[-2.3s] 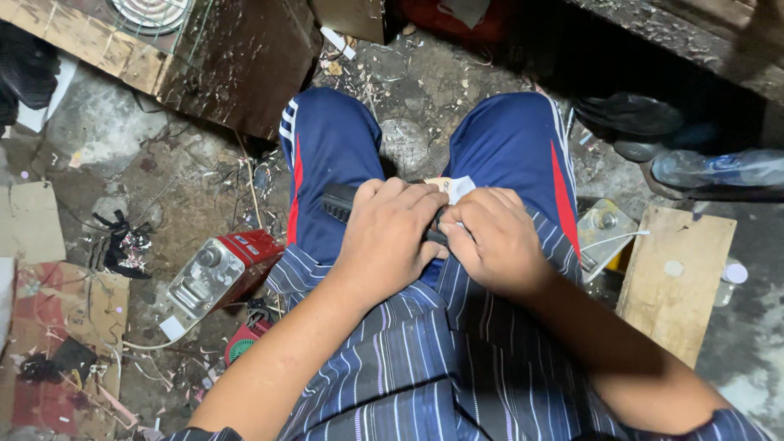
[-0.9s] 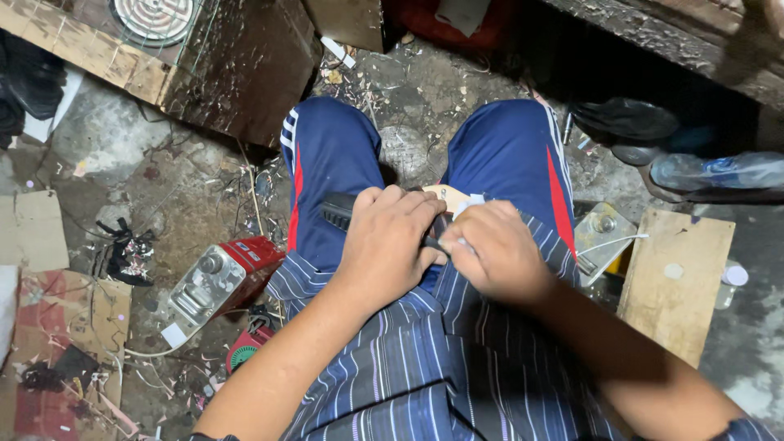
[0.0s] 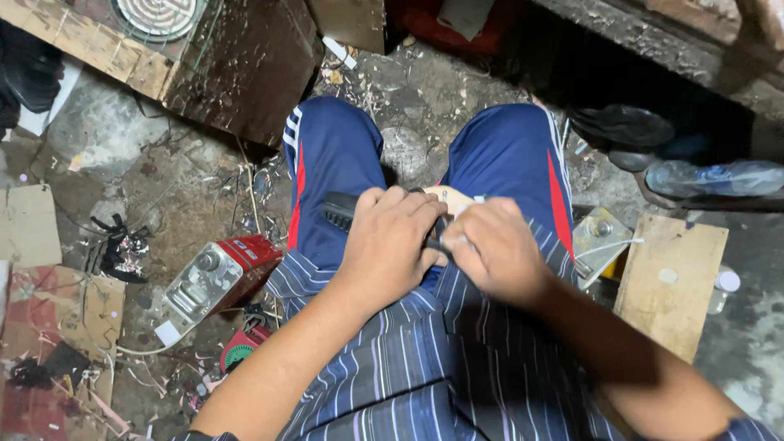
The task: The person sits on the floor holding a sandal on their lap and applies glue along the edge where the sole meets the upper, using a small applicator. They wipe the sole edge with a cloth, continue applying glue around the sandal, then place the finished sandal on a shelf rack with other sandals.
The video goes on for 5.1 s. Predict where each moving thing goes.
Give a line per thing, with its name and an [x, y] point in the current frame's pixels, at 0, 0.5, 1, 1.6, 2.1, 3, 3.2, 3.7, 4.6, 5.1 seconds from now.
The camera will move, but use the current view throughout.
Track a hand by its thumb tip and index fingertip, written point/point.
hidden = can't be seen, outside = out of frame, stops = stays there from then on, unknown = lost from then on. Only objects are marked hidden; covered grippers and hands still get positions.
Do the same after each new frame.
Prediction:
black shoe with brown strap: [426, 230] [431, 230] [427, 232] [413, 229] [418, 195] [405, 240] [403, 247] [401, 264] [393, 272] [400, 260]
small white cloth: [477, 202] [466, 203] [474, 201] [483, 222] [474, 205] [459, 255] [418, 240] [424, 252] [405, 252] [444, 237]
left hand: [442, 262]/[443, 210] [441, 265]/[441, 197] [442, 266]/[443, 206] [389, 198]/[328, 172] [392, 127]/[350, 110] [472, 167]/[477, 160] [477, 166]/[469, 167] [472, 177]/[456, 179] [470, 177]/[456, 179] [462, 171]/[448, 175]
right hand: [447, 233]/[450, 231] [470, 199]/[471, 195] [452, 250]/[450, 239] [470, 244]/[463, 237] [480, 204]/[476, 192] [452, 262]/[441, 239] [430, 245]/[420, 234] [432, 254]/[430, 253] [413, 252]/[416, 249] [436, 242]/[430, 233]

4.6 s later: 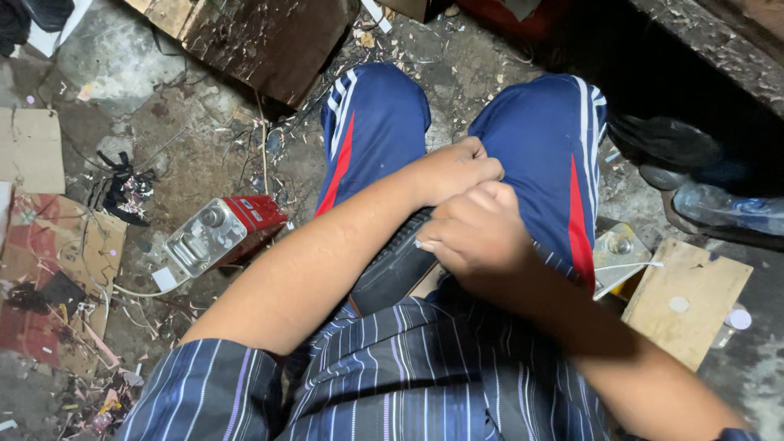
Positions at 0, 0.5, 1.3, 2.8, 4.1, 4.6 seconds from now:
black shoe with brown strap: [402, 257] [410, 247] [416, 244] [370, 202] [389, 191] [387, 187]
small white cloth: [423, 245] [465, 234] hidden [423, 216] [444, 184] [432, 190]
left hand: [499, 172]/[482, 170] [492, 165]/[474, 165] [486, 164]/[461, 168] [352, 95]/[341, 86] [326, 102]/[314, 97] [335, 96]/[312, 92]
right hand: [431, 246]/[434, 244] [455, 238]/[451, 228] [450, 242]/[456, 236] [429, 212]/[426, 203] [442, 187]/[440, 178] [419, 185]/[418, 178]

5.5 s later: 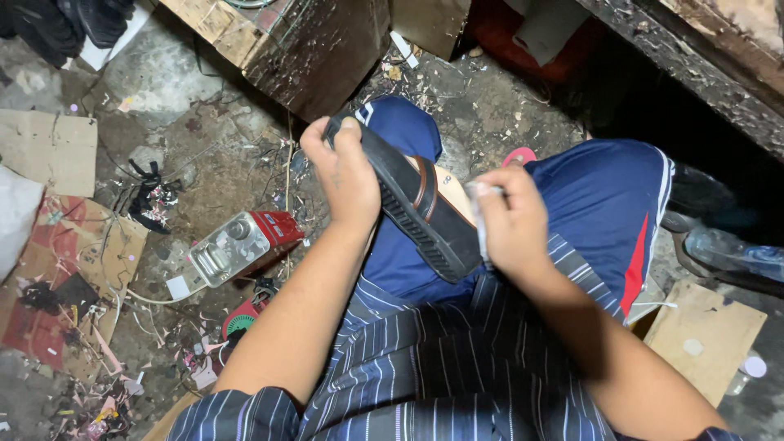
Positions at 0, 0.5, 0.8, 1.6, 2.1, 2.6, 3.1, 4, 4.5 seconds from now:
black shoe with brown strap: [413, 203] [417, 200] [433, 233] [460, 252] [438, 237] stops
small white cloth: [480, 218] [502, 193] [525, 225] [559, 154] [533, 181] [502, 175] [504, 144] [519, 135] [518, 134]
plastic bottle with yellow cap and red label: hidden hidden hidden outside outside outside outside outside [464, 40]
left hand: [347, 122]/[331, 119] [329, 146]/[325, 139] [355, 180]/[347, 167] [436, 183]/[427, 143] [513, 173]/[510, 162] [502, 149]/[500, 135] [493, 143]/[470, 114] outside [476, 81]/[521, 28]
right hand: [481, 187]/[481, 180] [512, 177]/[511, 172] [535, 193]/[529, 186] [603, 110]/[589, 102] [565, 148]/[572, 128] [507, 160]/[504, 155] [510, 125]/[504, 113] [531, 113]/[530, 98] [533, 108]/[535, 96]

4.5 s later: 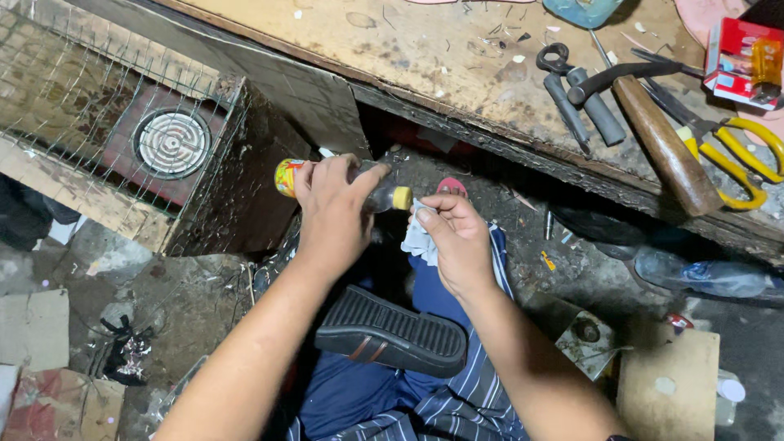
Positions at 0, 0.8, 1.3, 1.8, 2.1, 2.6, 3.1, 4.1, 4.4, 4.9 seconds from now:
black shoe with brown strap: [386, 333] [386, 333] [386, 333] [395, 347] [409, 344] [411, 324] [421, 283] [357, 378] [364, 379] [370, 341]
small white cloth: [419, 238] [417, 241] [418, 242] [383, 282] [391, 284] [392, 290] [376, 305] [333, 344] [382, 344] [390, 374]
plastic bottle with yellow cap and red label: [343, 184] [333, 171] [350, 183] [419, 18] [423, 6] hidden hidden hidden hidden hidden
left hand: [365, 209]/[384, 166] [370, 195]/[391, 166] [377, 204]/[388, 155] outside [468, 15]/outside outside outside [248, 375]/[271, 360] [259, 366]/[266, 364] [279, 288]/[288, 296]
right hand: [423, 215]/[424, 204] [420, 214]/[416, 205] [419, 223]/[417, 217] [371, 281]/[373, 277] [380, 291]/[378, 290] [397, 287]/[392, 286] [398, 259]/[402, 261] [336, 344]/[335, 337] [379, 319]/[378, 313] [388, 378]/[383, 368]

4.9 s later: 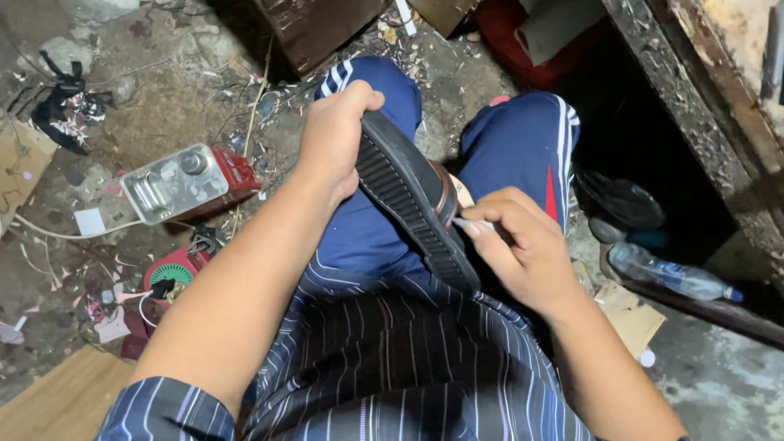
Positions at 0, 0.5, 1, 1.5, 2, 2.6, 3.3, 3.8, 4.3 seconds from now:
black shoe with brown strap: [416, 202] [420, 201] [425, 202] [423, 201] [415, 194] [415, 196] [409, 208] [376, 202] [374, 201]
small white cloth: [475, 225] [469, 213] [471, 204] [476, 215] [464, 195] [454, 217] [476, 201] [397, 204] [426, 198]
left hand: [373, 92]/[377, 107] [380, 94]/[384, 113] [382, 92]/[382, 114] [379, 93]/[379, 118] [379, 96]/[371, 125] [380, 95]/[370, 127] [360, 78]/[365, 98] [382, 79]/[380, 99] [379, 79]/[378, 101]
right hand: [472, 229]/[469, 218] [464, 219]/[471, 213] [463, 211]/[471, 205] [466, 218]/[466, 210] [461, 235]/[475, 227] [463, 221]/[465, 218] [477, 201]/[476, 199] [415, 228]/[404, 221] [426, 219]/[416, 207]

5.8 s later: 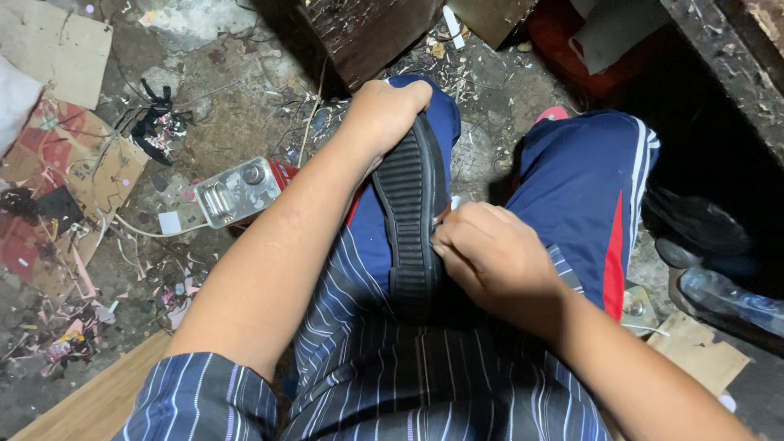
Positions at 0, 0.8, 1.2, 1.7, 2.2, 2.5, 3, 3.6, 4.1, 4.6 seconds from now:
black shoe with brown strap: [413, 212] [417, 212] [417, 211] [415, 210] [413, 213] [412, 215] [401, 212] [385, 216] stops
small white cloth: [448, 208] [460, 248] [458, 226] [458, 224] [447, 213] [461, 212] [449, 183] [413, 238] [423, 212] [434, 186]
left hand: [422, 96]/[415, 118] [428, 90]/[414, 116] [428, 88]/[415, 114] [428, 87]/[419, 115] [416, 99]/[414, 120] [398, 94]/[400, 114] [406, 90]/[408, 109] [433, 99]/[434, 116] stops
right hand: [445, 250]/[445, 242] [452, 227]/[453, 230] [452, 224]/[461, 222] [450, 222]/[458, 218] [446, 219]/[449, 217] [463, 197]/[465, 193] [426, 234]/[419, 214] [419, 244]/[409, 232] [407, 247]/[394, 241] [409, 249]/[400, 241]

